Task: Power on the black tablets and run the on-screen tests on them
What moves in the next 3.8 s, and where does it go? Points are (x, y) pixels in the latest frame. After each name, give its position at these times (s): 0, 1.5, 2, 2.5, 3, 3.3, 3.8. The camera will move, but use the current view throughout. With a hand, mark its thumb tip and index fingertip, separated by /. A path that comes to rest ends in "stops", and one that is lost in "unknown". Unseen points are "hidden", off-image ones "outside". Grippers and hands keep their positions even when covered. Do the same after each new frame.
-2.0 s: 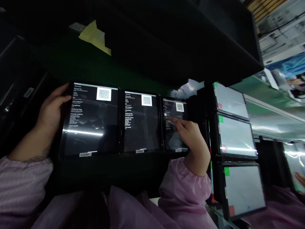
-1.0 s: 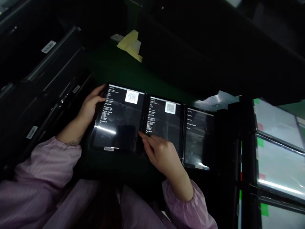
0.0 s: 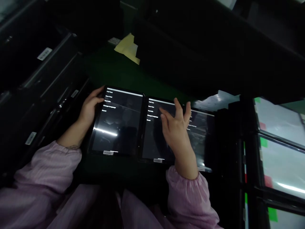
left hand: (103, 99)/(105, 87) (103, 97)/(105, 86) (104, 103)/(105, 86) (106, 105)/(106, 86) (103, 103)/(106, 86) (102, 102)/(105, 85) (98, 95)/(101, 87)
right hand: (164, 115)/(159, 109) (174, 121)/(167, 116) (168, 124)/(161, 118) (203, 120)/(190, 118) (207, 123)/(192, 127) (218, 123)/(201, 120) (153, 119)/(151, 109)

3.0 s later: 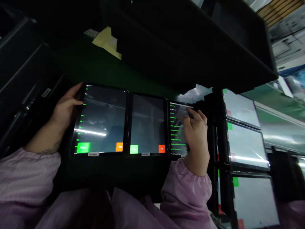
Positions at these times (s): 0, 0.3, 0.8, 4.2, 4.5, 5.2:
tray of three black tablets: outside outside outside (144, 158) (145, 126) (148, 123)
left hand: (83, 103)/(85, 84) (83, 102)/(84, 84) (77, 95)/(79, 86) (37, 72)/(51, 73) (68, 47)/(73, 47) (130, 86)/(128, 79)
right hand: (186, 116)/(175, 121) (195, 115)/(182, 113) (136, 117)/(136, 106) unknown

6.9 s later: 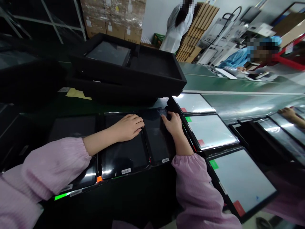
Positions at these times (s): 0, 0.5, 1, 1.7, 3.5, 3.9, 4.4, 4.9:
left hand: (141, 130)/(143, 129) (136, 116)/(138, 113) (138, 116)/(139, 116) (136, 114)/(138, 117) unknown
right hand: (163, 115)/(166, 112) (165, 117)/(167, 115) (167, 124)/(170, 119) (171, 127)/(173, 121) (137, 164)/(130, 155) (149, 139)/(150, 129) (166, 126)/(167, 123) (155, 156)/(150, 149)

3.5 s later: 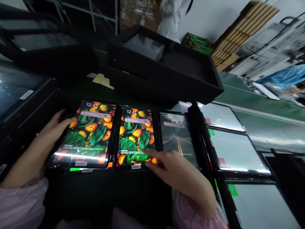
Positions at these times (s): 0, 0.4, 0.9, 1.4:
right hand: (149, 159)/(142, 149) (166, 139)/(167, 129) (185, 131)/(186, 127) (169, 157)/(163, 149)

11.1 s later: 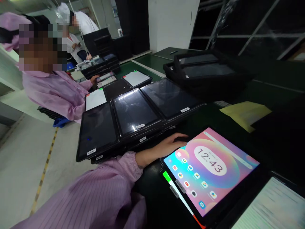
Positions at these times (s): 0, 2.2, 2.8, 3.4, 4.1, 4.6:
left hand: (188, 144)/(188, 138) (181, 157)/(188, 132) (185, 144)/(191, 130) (188, 133)/(191, 129) (182, 133)/(186, 132) (186, 134)/(189, 133)

